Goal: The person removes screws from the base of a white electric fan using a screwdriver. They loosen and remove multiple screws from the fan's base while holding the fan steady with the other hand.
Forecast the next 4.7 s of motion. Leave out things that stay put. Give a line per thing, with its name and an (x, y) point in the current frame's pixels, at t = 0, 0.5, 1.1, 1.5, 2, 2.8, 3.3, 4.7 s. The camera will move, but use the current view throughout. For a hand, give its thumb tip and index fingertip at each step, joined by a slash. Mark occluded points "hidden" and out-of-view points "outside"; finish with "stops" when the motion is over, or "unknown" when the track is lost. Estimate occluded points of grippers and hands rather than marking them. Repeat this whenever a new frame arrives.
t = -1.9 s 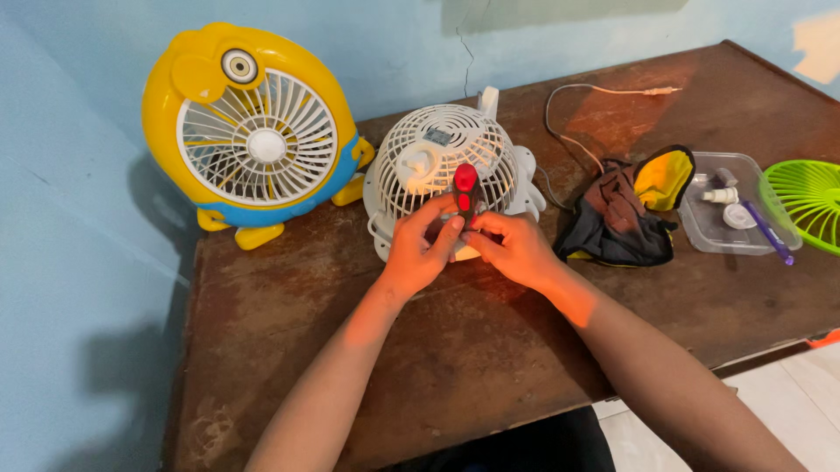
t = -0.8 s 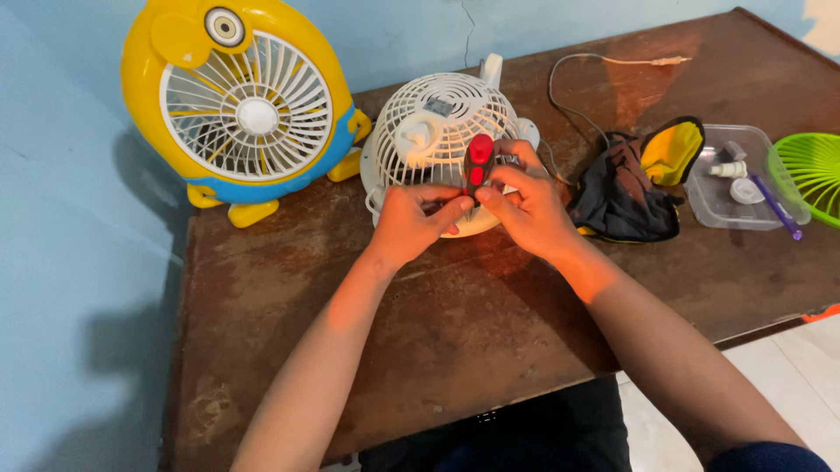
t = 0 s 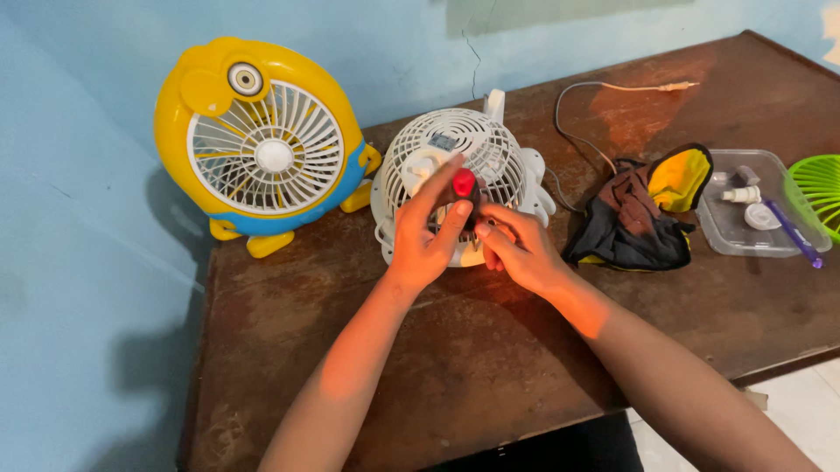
red and black screwdriver: (465, 197) (478, 202) (480, 209) (487, 203) (487, 200) (480, 199) stops
left hand: (468, 205)/(459, 161) (486, 209)/(481, 176) (491, 220)/(485, 176) (494, 220)/(487, 177) (473, 200)/(491, 172) (489, 207)/(486, 172) (488, 212)/(486, 182) (480, 209)/(485, 182)
right hand: (480, 228)/(471, 220) (475, 234)/(482, 220) (477, 232)/(486, 220) (480, 224)/(489, 218) (473, 224)/(495, 221) (478, 234)/(488, 224) (477, 231)/(491, 226) (473, 235)/(482, 232)

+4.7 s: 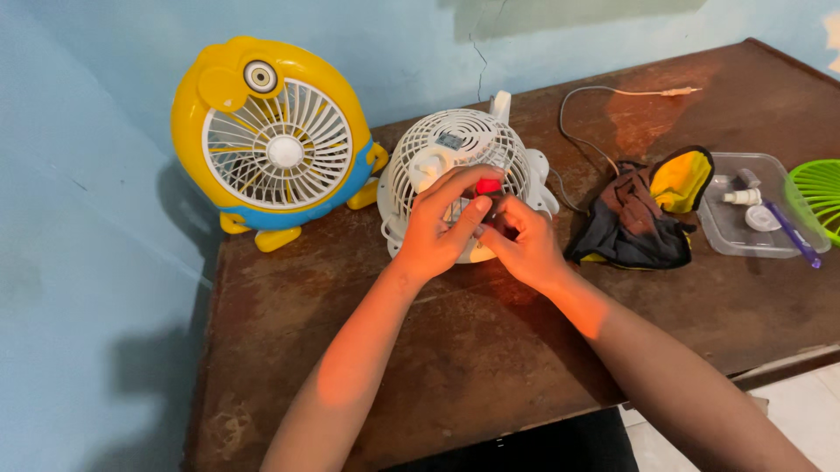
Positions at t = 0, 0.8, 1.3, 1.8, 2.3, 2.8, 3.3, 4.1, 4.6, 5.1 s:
left hand: (487, 202)/(493, 175) (502, 207)/(496, 173) (501, 209)/(495, 171) (499, 212)/(493, 173) (485, 201)/(483, 165) (486, 203)/(487, 167) (486, 204)/(487, 171) (503, 215)/(490, 173) stops

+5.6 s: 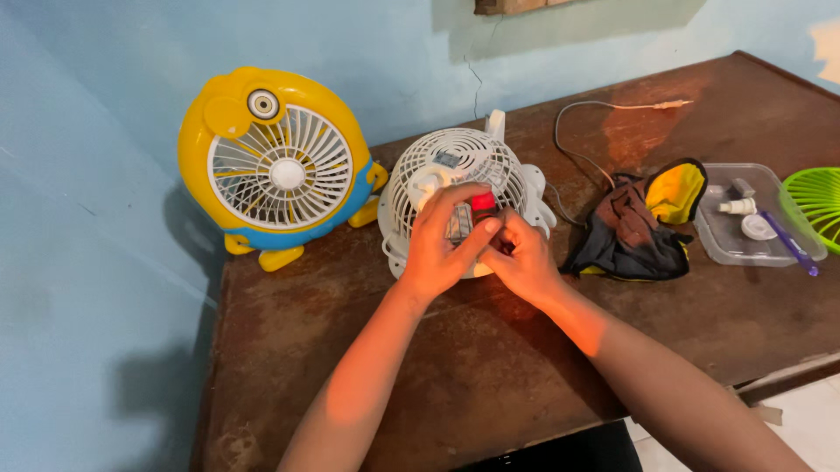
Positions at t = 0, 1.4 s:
red and black screwdriver: (482, 214) (509, 219)
left hand: (489, 225)/(483, 192) (521, 217)/(514, 190)
right hand: (478, 243)/(491, 235) (490, 247)/(514, 233)

